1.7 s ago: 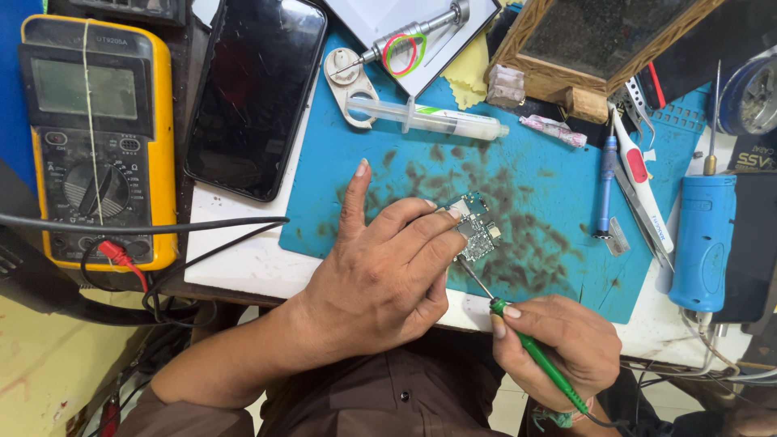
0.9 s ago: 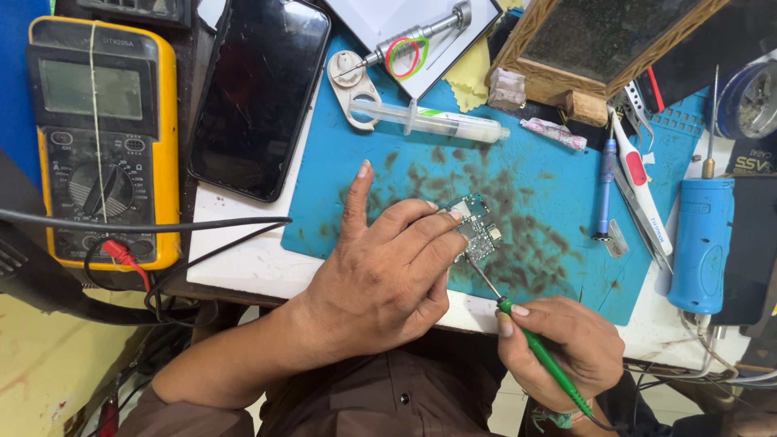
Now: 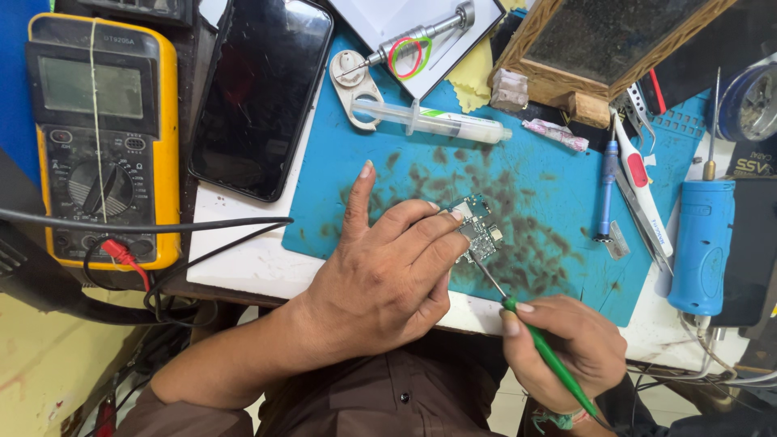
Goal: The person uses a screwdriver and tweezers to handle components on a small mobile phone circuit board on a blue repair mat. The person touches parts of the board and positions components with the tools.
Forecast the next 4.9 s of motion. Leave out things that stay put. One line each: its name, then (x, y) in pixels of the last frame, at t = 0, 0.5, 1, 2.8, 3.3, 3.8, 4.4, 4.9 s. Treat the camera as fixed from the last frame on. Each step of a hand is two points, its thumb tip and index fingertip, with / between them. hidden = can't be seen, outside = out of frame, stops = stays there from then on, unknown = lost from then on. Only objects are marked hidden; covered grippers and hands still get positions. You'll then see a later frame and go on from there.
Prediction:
small green circuit board: (474, 229) (459, 250) (437, 231) (479, 221) stops
green-handled soldering iron: (538, 341) (588, 350) (615, 354) outside outside outside stops
left hand: (442, 278)/(461, 238) (425, 287)/(443, 230) (408, 261)/(439, 195) (472, 249)/(488, 169) stops
right hand: (513, 314)/(528, 305) (541, 299)/(557, 293) (553, 278)/(557, 276) outside outside outside (775, 262)/outside (716, 256)/outside

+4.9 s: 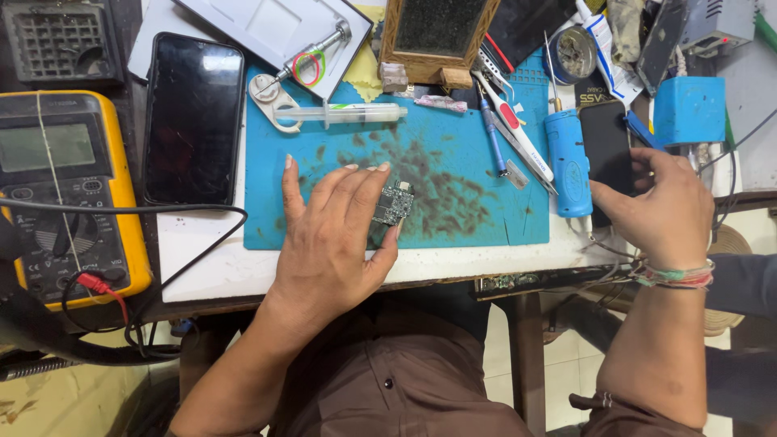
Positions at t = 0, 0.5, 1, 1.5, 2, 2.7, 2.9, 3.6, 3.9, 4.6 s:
small green circuit board: (390, 204) (390, 203) (393, 201) (393, 201) (393, 205) (395, 210) stops
straight silver metal tweezers: (521, 152) (521, 152) (521, 152) (521, 152) (521, 152) (525, 155) (522, 160) (572, 198) (696, 246) (665, 194)
left hand: (396, 231)/(381, 167) (396, 232)/(383, 166) (397, 231)/(384, 165) (397, 231)/(385, 165) (395, 234)/(386, 164) (406, 233)/(387, 170) (409, 235)/(390, 172) stops
right hand: (586, 188)/(636, 159) (628, 201)/(641, 199) (625, 212)/(637, 211) (610, 213)/(641, 214) (626, 203)/(638, 209) (531, 174)/(542, 165) (520, 177)/(531, 164) (576, 202)/(586, 204) (688, 227)/(688, 212) (651, 213)/(630, 199)

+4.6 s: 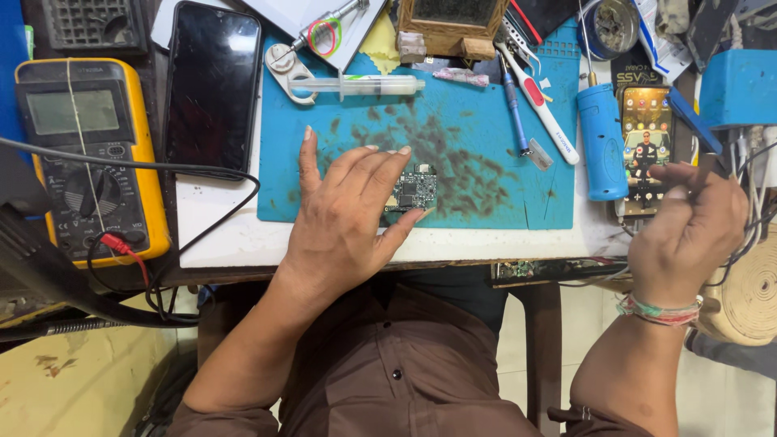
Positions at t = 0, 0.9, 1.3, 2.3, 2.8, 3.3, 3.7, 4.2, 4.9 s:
straight silver metal tweezers: (702, 180) (704, 152) (697, 130) (559, 182) (486, 209) (487, 215) (488, 216) (490, 222) (491, 252)
left hand: (420, 214)/(402, 151) (419, 215)/(401, 150) (418, 216)/(400, 151) (413, 222)/(400, 152) (409, 224)/(408, 171) (410, 223)/(409, 184) (410, 223)/(410, 183) (411, 225)/(412, 187) (421, 238)/(421, 226)
right hand: (685, 204)/(662, 188) (688, 196)/(671, 180) (689, 170)/(667, 156) (706, 155)/(671, 148) (475, 206)/(477, 191) (468, 206)/(470, 200) (468, 208)/(472, 200) (467, 208)/(471, 202) (460, 245)/(458, 239)

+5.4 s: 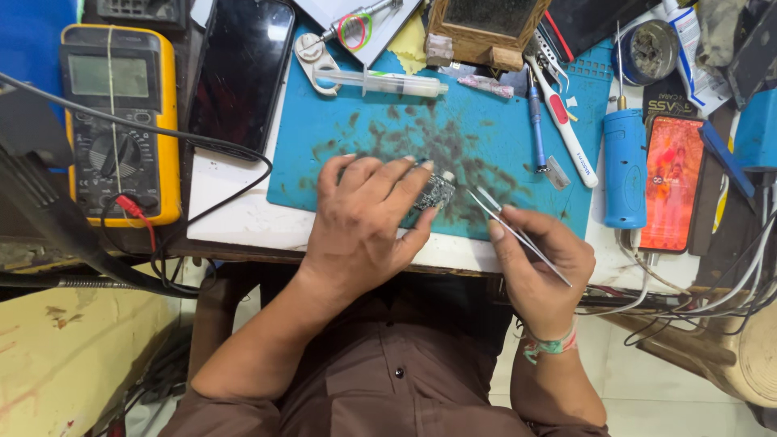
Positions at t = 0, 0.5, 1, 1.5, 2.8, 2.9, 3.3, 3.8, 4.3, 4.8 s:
straight silver metal tweezers: (521, 237) (502, 255) (498, 255) (495, 258) (503, 251) (505, 250) (504, 249) (502, 247) (502, 247) (508, 250)
left hand: (431, 215)/(426, 167) (429, 227)/(434, 206) (428, 223)/(433, 203) (428, 225)/(435, 202) (429, 221)/(436, 204) (430, 221)/(435, 204) (429, 222)/(436, 205) (428, 224)/(436, 204) (428, 224)/(437, 203) (441, 222)/(431, 171)
right hand: (497, 227)/(508, 209) (479, 235)/(487, 230) (479, 236)/(485, 229) (477, 241)/(481, 231) (483, 230)/(492, 225) stops

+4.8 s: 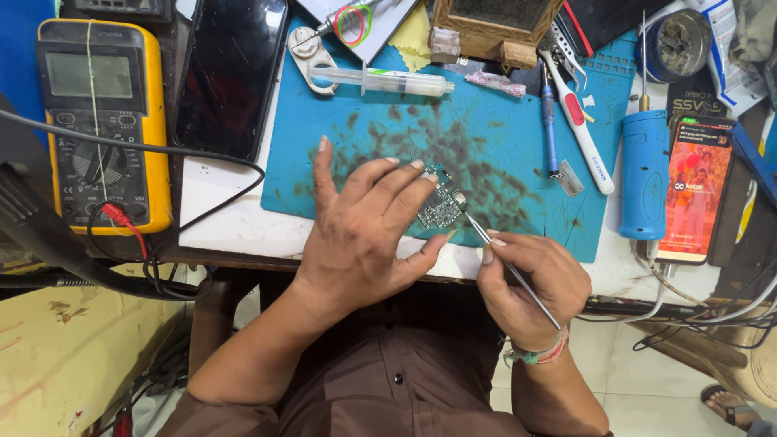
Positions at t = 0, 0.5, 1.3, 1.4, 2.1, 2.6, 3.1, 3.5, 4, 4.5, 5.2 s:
small green circuit board: (437, 199) (441, 194) (437, 190) stops
straight silver metal tweezers: (511, 268) (506, 273) (504, 276) (503, 282) (496, 270) (502, 281) (567, 282) outside outside outside outside
left hand: (440, 236)/(431, 183) (419, 233)/(444, 185) (438, 244)/(438, 211) (439, 244)/(440, 221) (438, 241)/(430, 219) (433, 236)/(438, 223) (420, 201)/(421, 174) (432, 213)/(419, 180) (433, 221)/(417, 182) stops
right hand: (488, 244)/(497, 242) (483, 249)/(490, 246) (478, 255)/(486, 250) (475, 262)/(484, 255) (482, 250)/(489, 244) (478, 267)/(486, 259) (541, 251)/(549, 238) (693, 236)/outside (682, 239)/outside (738, 210)/outside outside/(773, 212)

